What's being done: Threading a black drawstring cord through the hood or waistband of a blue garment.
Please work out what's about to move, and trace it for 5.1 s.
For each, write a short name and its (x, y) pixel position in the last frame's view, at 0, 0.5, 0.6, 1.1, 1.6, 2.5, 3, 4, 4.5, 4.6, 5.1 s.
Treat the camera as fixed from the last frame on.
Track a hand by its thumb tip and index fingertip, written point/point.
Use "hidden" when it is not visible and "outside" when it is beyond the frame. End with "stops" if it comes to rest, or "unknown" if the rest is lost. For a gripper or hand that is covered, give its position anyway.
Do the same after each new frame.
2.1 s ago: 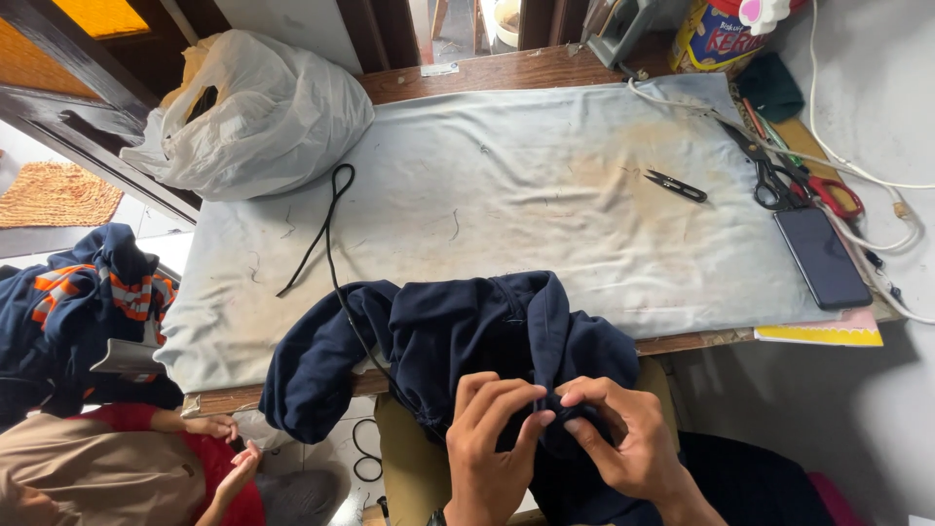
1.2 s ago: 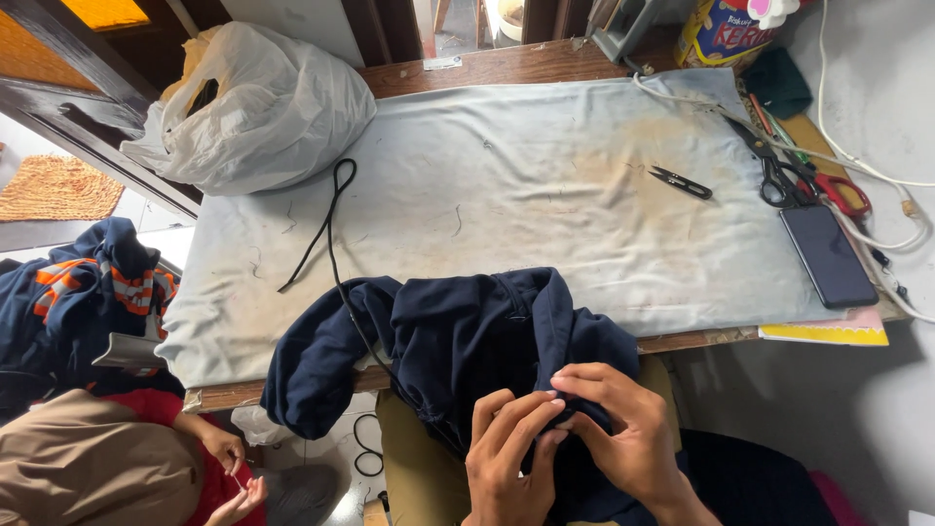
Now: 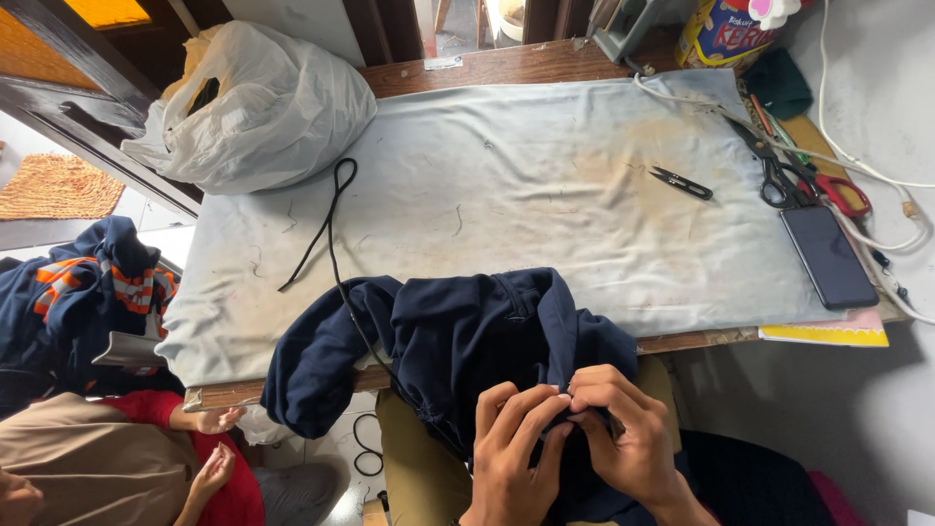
navy blue garment: (467, 355) (466, 356) (467, 356) (469, 358) (495, 371) (496, 373) (510, 353) (485, 360) (482, 361) (483, 359) (502, 366)
black drawstring cord: (332, 248) (331, 246) (332, 247) (337, 250) (345, 251) (347, 250) (351, 247) (361, 263) stops
left hand: (563, 412)/(567, 398) (541, 403)/(547, 408) (541, 403)/(551, 408) (546, 395)/(557, 396) (609, 473)/(605, 480) (570, 405)/(567, 385) (525, 465)/(510, 489) (572, 406)/(555, 402) (562, 401)/(559, 395) (561, 391)/(563, 388) (538, 262)/(532, 248)
right hand: (578, 407)/(574, 412) (576, 395)/(559, 384) (566, 392)/(551, 381) (563, 379)/(564, 393) (628, 268)/(625, 279) (572, 263)/(576, 269) (726, 110)/(721, 125) (570, 384)/(572, 378) (571, 405)/(570, 390) (568, 403)/(570, 383) (537, 252)/(531, 246)

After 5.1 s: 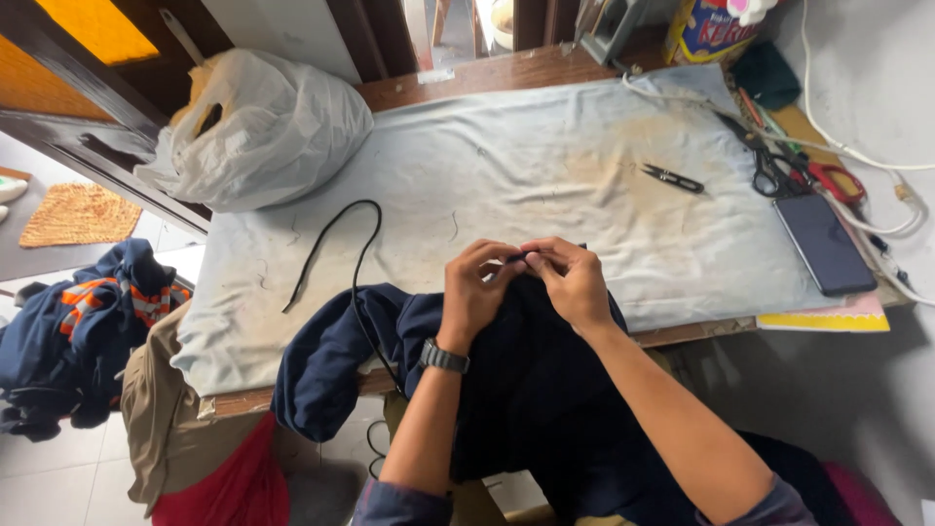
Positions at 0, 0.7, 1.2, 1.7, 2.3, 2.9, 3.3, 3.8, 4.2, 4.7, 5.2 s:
navy blue garment: (497, 365) (492, 362) (493, 357) (493, 359) (494, 360) (499, 368) (497, 341) (496, 360) (516, 381) (457, 362) (446, 366)
left hand: (526, 262)/(520, 249) (513, 269)/(510, 261) (513, 274)/(512, 270) (521, 278)/(518, 273) (519, 288)/(518, 271) (526, 299)/(524, 290) (500, 394)/(492, 406) (425, 425)/(419, 416) (531, 334)/(528, 319) (545, 353)/(544, 354) (547, 351)/(545, 358)
right hand: (527, 253)/(521, 248) (510, 266)/(511, 264) (519, 274)/(523, 263) (519, 275)/(519, 277) (531, 263)/(533, 268) (540, 257)/(540, 262) (687, 185)/(683, 182) (665, 240)/(656, 227) (538, 319)/(531, 319) (554, 341)/(551, 343) (553, 358)/(551, 337)

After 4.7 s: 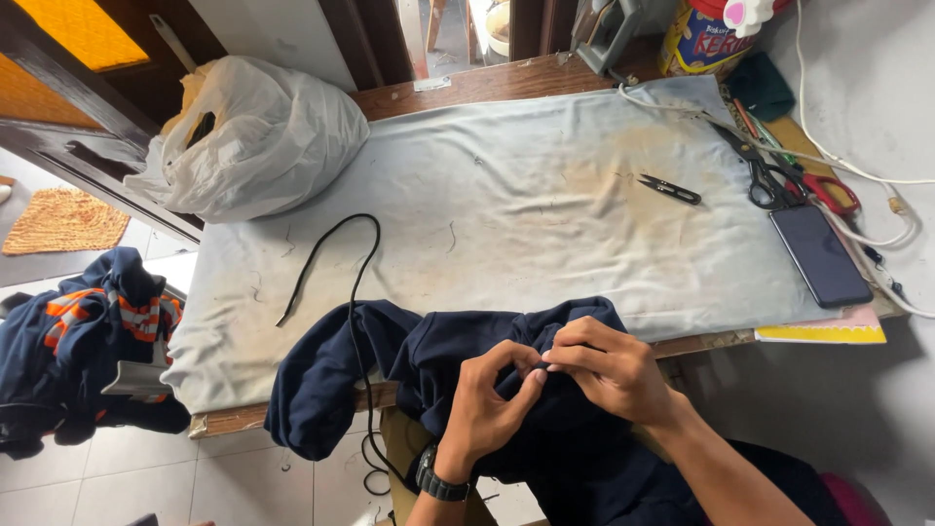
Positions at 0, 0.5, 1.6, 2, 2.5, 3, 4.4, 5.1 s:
navy blue garment: (453, 380) (442, 384) (440, 384) (439, 385) (437, 384) (443, 386) (450, 387) (497, 375)
left hand: (542, 369)/(541, 370) (545, 367)/(542, 374) (547, 371)/(542, 382) (528, 373)/(529, 384) (526, 383)/(526, 388) (533, 383)/(539, 384) (560, 392)/(555, 401) (525, 414)/(517, 432)
right hand: (551, 357)/(548, 359) (551, 374)/(548, 353) (543, 371)/(545, 374) (577, 374)/(569, 373) (579, 382)/(587, 381) (567, 398)/(558, 378) (567, 394)/(563, 391) (684, 314)/(667, 326)

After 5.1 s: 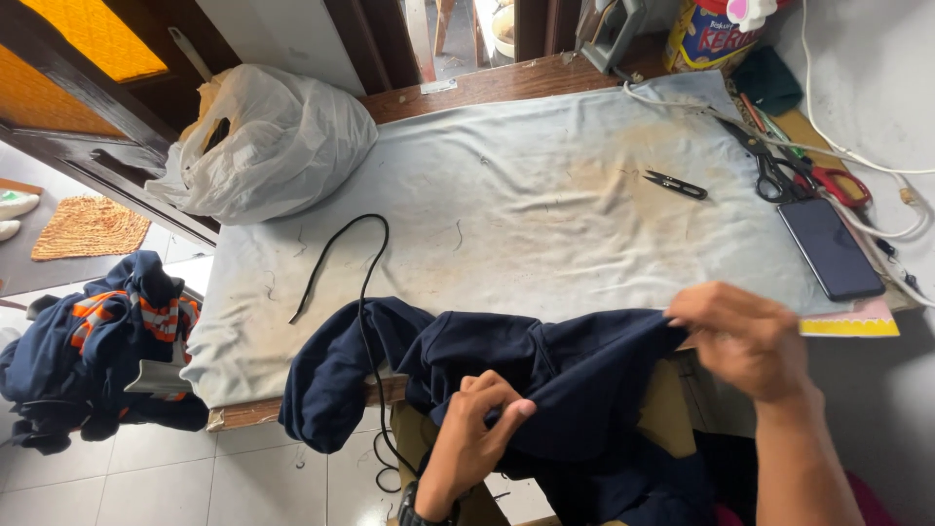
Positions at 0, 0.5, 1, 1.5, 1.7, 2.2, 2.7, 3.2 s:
navy blue garment: (504, 365) (512, 383) (448, 377) (450, 396) (445, 403) (564, 451) (558, 450) (564, 443)
black drawstring cord: (364, 289) (362, 290) (361, 292) (374, 294) (380, 301) (373, 361) stops
left hand: (532, 404)/(524, 422) (422, 431)/(388, 445) (556, 384)/(548, 349) (555, 383)/(553, 387) (559, 384)/(554, 389) (558, 398)/(555, 396) (550, 395)/(545, 407) (545, 399)/(543, 405)
right hand: (689, 305)/(671, 316) (737, 269)/(741, 274) (588, 359)/(578, 363) (570, 384)/(564, 373) (569, 389)/(566, 383) (575, 389)/(569, 395) (558, 404)/(550, 399) (564, 396)/(552, 393)

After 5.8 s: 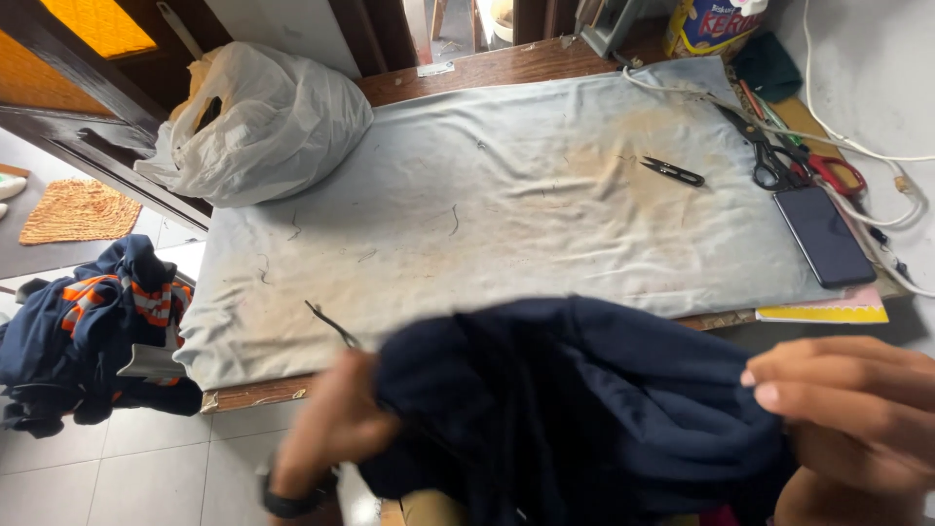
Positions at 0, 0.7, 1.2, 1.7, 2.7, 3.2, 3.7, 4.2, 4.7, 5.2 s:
navy blue garment: (562, 409) (389, 270) (384, 271) (390, 265) (387, 262) (391, 264) stops
left hand: (406, 400)/(414, 401) (509, 274)/(498, 265) (517, 278)/(514, 270) (517, 281)/(515, 275) (506, 275)/(507, 273) (517, 282)/(511, 276) (522, 286)/(514, 279) (524, 284)/(522, 277) (524, 281)/(522, 282) (522, 334)/(524, 324)
right hand: (787, 401)/(776, 397) (525, 273)/(517, 282) (518, 272)/(505, 275) (517, 274)/(514, 275) (512, 278)/(514, 273) (513, 283)/(513, 279) (515, 281)/(513, 280) (531, 274)/(527, 276) (525, 281)/(522, 282) (558, 277)/(556, 284)

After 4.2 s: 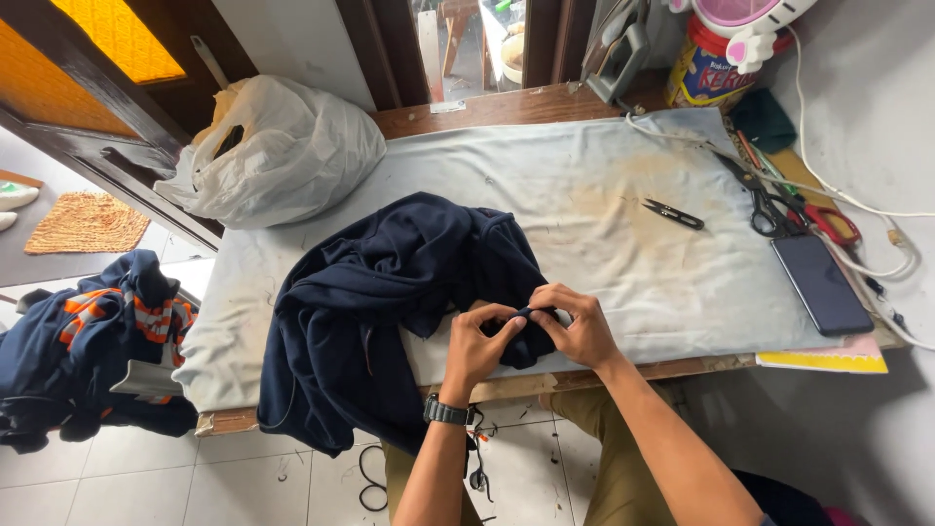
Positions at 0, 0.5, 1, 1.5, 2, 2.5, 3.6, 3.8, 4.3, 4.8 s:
navy blue garment: (392, 297) (393, 297) (396, 299) (432, 323) (424, 331) (436, 332) (431, 337) stops
left hand: (521, 319)/(519, 311) (521, 315)/(519, 316) (518, 368)/(520, 358) (421, 380)/(396, 372) (538, 403)/(532, 371) (579, 432)/(571, 433) (568, 434)/(562, 445) (566, 435)/(561, 441) (574, 439)/(555, 449) (547, 435)/(532, 442)
right hand: (528, 309)/(524, 311) (522, 315)/(519, 317) (555, 313)/(553, 320) (702, 301)/(697, 308) (619, 388)/(613, 393) (597, 422)/(583, 425) (582, 431)/(577, 421) (578, 429)/(575, 431) (562, 428)/(573, 443) (604, 410)/(603, 422)

